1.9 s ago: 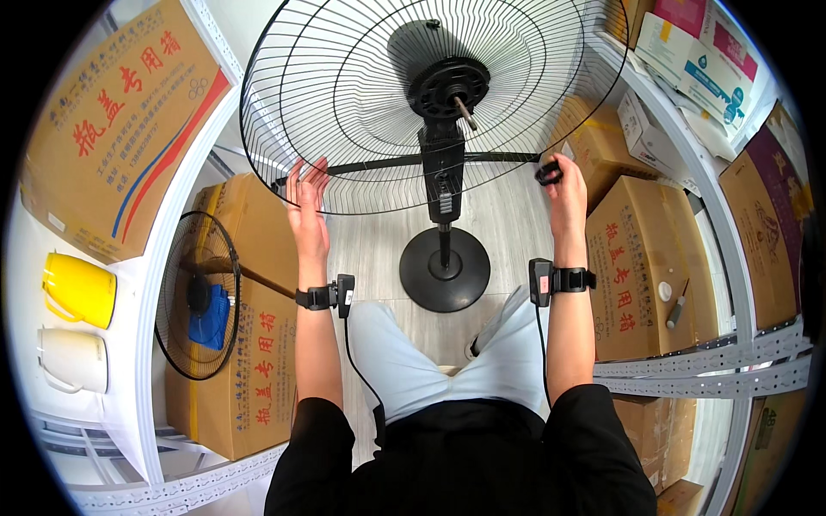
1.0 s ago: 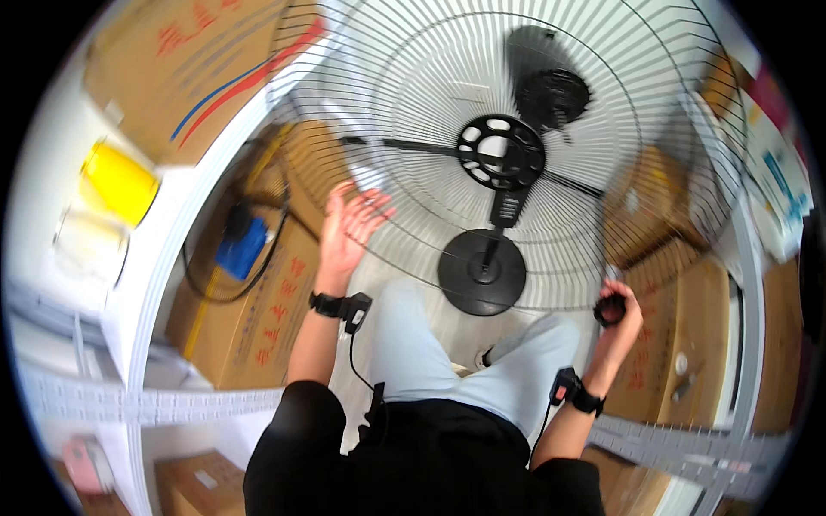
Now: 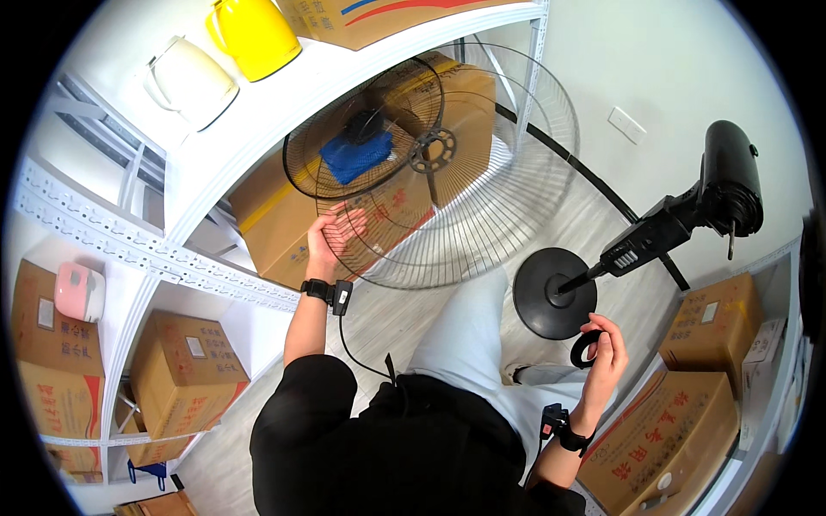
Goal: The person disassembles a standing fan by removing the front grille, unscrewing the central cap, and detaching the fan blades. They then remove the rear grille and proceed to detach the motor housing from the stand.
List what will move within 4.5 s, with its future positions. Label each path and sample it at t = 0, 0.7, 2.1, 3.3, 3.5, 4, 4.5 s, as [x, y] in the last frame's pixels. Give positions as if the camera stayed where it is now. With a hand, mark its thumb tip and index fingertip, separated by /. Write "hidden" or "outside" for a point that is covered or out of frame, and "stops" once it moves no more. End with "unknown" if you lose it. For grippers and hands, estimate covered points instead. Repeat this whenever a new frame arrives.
black wire rear fan grille: [434, 151] [354, 134] [372, 137] stops
black plastic locking nut: [586, 348] [581, 346] [667, 449] [697, 430] stops
black fan motor housing: [731, 178] [731, 178] [731, 178] [731, 178] [731, 178] [705, 140] [704, 141]
black fan stand with round base: [625, 258] [625, 258] [625, 258] [625, 258] [625, 258] [625, 258] [618, 238]
left hand: [333, 217]/[346, 202] [309, 186]/[320, 180] [551, 218]/[558, 210] [601, 192]/[611, 154] [643, 174]/[627, 111] [664, 155]/[649, 107] [650, 166]/[639, 114]
right hand: [604, 330]/[593, 316] [598, 328]/[588, 316] [683, 439]/[668, 449] [695, 394]/[707, 389] [692, 334]/[703, 322] [690, 180]/[702, 165] [697, 179]/[695, 167]

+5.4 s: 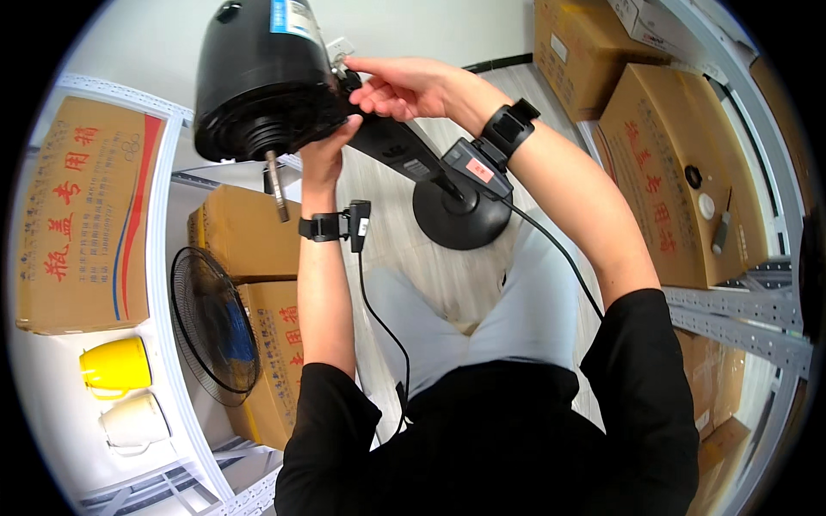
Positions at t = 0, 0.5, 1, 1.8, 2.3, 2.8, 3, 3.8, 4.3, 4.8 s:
black fan motor housing: [265, 77] [262, 118] [292, 97] [281, 99] [283, 100] [280, 97] [290, 92] [378, 37] [390, 29] [397, 24]
black fan stand with round base: [414, 166] [425, 179] [425, 198] [422, 200] [422, 202] [421, 202] [422, 200] [427, 178] [434, 183] [433, 183]
bolt with black knob: [350, 81] [359, 123] [380, 115] [370, 111] [369, 114] [366, 112] [378, 107] hidden hidden hidden
left hand: [359, 118]/[332, 83] [370, 161]/[337, 114] [384, 156]/[354, 108] [377, 154]/[340, 106] [374, 160]/[340, 106] [373, 157]/[339, 108] [380, 155]/[349, 108] [417, 135]/[346, 122] [421, 138]/[346, 116] [424, 138]/[350, 115]
right hand: [347, 64]/[357, 101] [351, 102]/[365, 143] [370, 95]/[378, 130] [367, 100]/[394, 130] [360, 109]/[373, 117] [368, 121]/[373, 104] [368, 95]/[377, 115] [436, 93]/[432, 105] [459, 106]/[447, 96] [459, 98]/[454, 88]

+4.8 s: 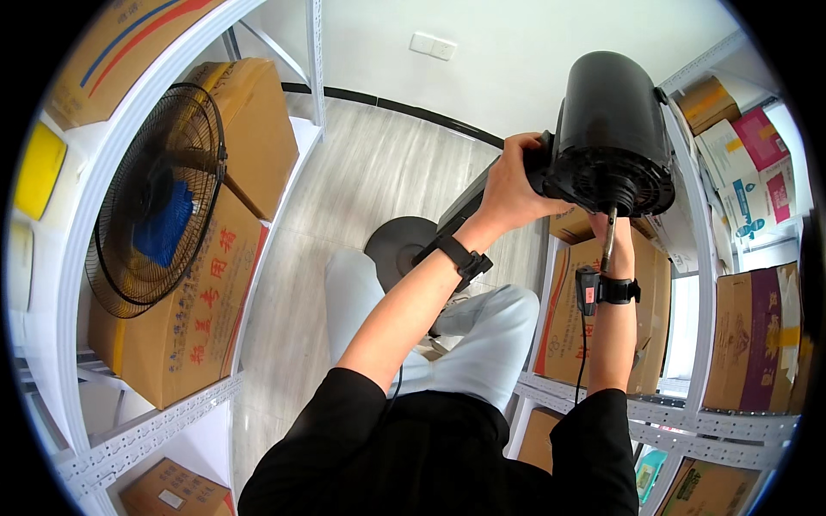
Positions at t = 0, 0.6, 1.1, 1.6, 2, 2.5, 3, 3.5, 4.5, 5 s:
black fan motor housing: [613, 133] [615, 133] [609, 147] [601, 138] [607, 133] [630, 145] [642, 153] [643, 153] [646, 159] [631, 150]
left hand: [568, 202]/[533, 140] [567, 203]/[532, 139] [568, 208]/[536, 142] [575, 208]/[545, 129] [574, 206]/[544, 130] [579, 209]/[550, 131] [581, 210]/[548, 135] [579, 212]/[543, 147] stops
right hand: [580, 191]/[580, 182] [589, 189]/[586, 179] [590, 201]/[587, 192] [580, 192]/[577, 176] [585, 189]/[583, 174] [615, 194]/[612, 183] [633, 206]/[628, 196] [633, 204]/[628, 193] [630, 207]/[626, 198] [622, 197]/[618, 188]

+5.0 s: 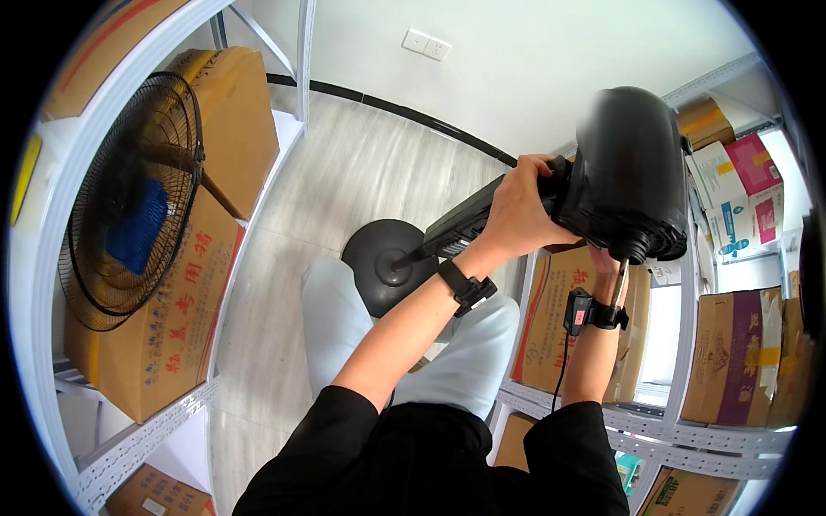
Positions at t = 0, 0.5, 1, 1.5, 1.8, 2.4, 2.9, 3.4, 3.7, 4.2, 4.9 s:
black fan motor housing: [630, 173] [610, 158] [571, 136] [555, 117] [543, 107] [546, 106] [534, 101] [562, 120] [588, 140] [630, 145] [641, 146]
black fan stand with round base: [448, 236] [460, 230] [489, 251] [513, 265] [517, 262] [534, 254] [525, 250] [521, 258] [491, 254] [476, 208] [443, 227]
bolt with black knob: hidden hidden hidden [564, 181] [557, 170] [560, 178] [601, 211] [615, 216] hidden hidden hidden
left hand: [578, 236]/[544, 167] [571, 227]/[535, 162] [533, 208]/[527, 161] [547, 207]/[543, 159] [537, 198]/[536, 153] [537, 205]/[534, 135] [518, 200]/[521, 142] [551, 210]/[557, 156] [546, 217]/[557, 171] [595, 226]/[584, 144] [598, 227]/[584, 139]
right hand: [613, 216]/[609, 206] [584, 211]/[584, 194] [563, 203]/[565, 172] [565, 182]/[557, 170] [558, 179]/[551, 166] [565, 187]/[557, 179] [607, 215]/[592, 208] [611, 217]/[608, 187] [572, 233]/[608, 160] [640, 214]/[625, 179] [625, 231]/[622, 177]

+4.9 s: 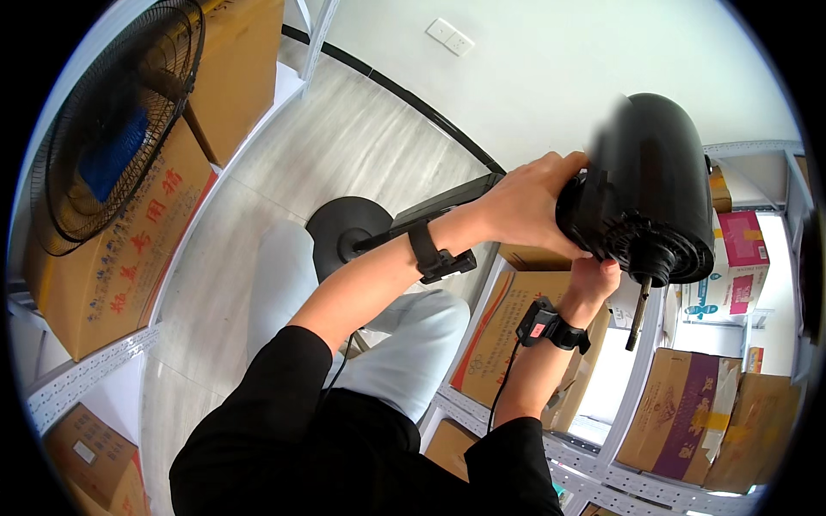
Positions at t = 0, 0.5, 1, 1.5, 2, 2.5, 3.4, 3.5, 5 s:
black fan motor housing: [645, 188] [654, 181] [665, 191] [665, 179] [664, 196] [661, 195] [680, 210] stops
left hand: [582, 256]/[590, 166] [575, 256]/[586, 176] [581, 265]/[593, 179] [583, 254]/[586, 175] [580, 258]/[587, 155] [578, 254]/[586, 162] [575, 239]/[586, 169] [574, 237]/[585, 170] [577, 198]/[580, 181]
right hand: [606, 267]/[615, 213] [636, 280]/[631, 214] [642, 287]/[637, 233] [644, 267]/[635, 237] [617, 266]/[622, 240] [583, 257]/[597, 203] [596, 243]/[609, 184] [596, 244]/[610, 183] [594, 254]/[614, 185]

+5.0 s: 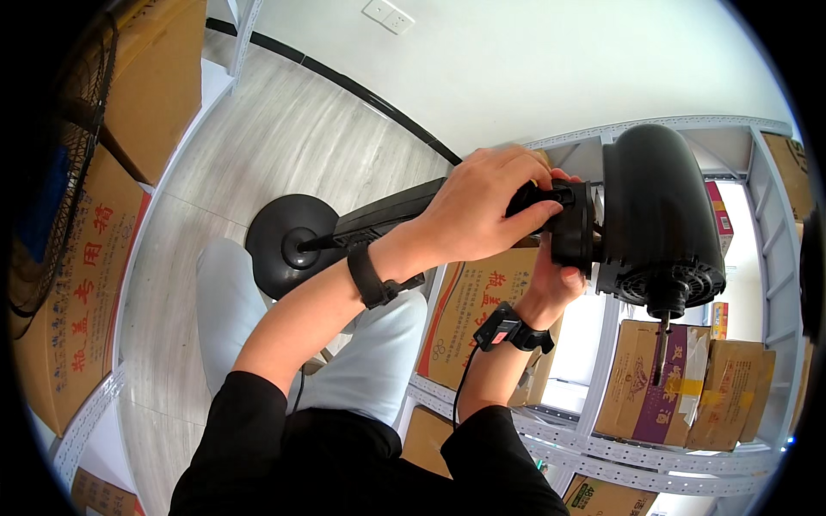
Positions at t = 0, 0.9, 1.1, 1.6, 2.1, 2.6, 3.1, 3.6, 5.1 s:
black fan motor housing: [658, 217] [628, 311] [611, 327] [601, 319] stops
black toothed ring washer: [549, 197] [570, 244] [555, 247] [513, 226] [515, 228] [528, 218] [557, 259] [552, 259] [543, 255]
left hand: [544, 202]/[548, 182] [557, 245]/[570, 228] [543, 244]/[559, 229] [499, 217]/[520, 214] [498, 217]/[523, 203] [514, 219]/[534, 206] [542, 256]/[558, 249] [525, 263]/[550, 259] [516, 259]/[545, 259]
right hand: [565, 268]/[582, 180] [555, 312]/[582, 220] [531, 318]/[576, 228] [529, 332]/[561, 229] [516, 323]/[553, 228] [523, 331]/[553, 230] [513, 328]/[548, 236] [508, 332]/[552, 237] [499, 329]/[556, 240]

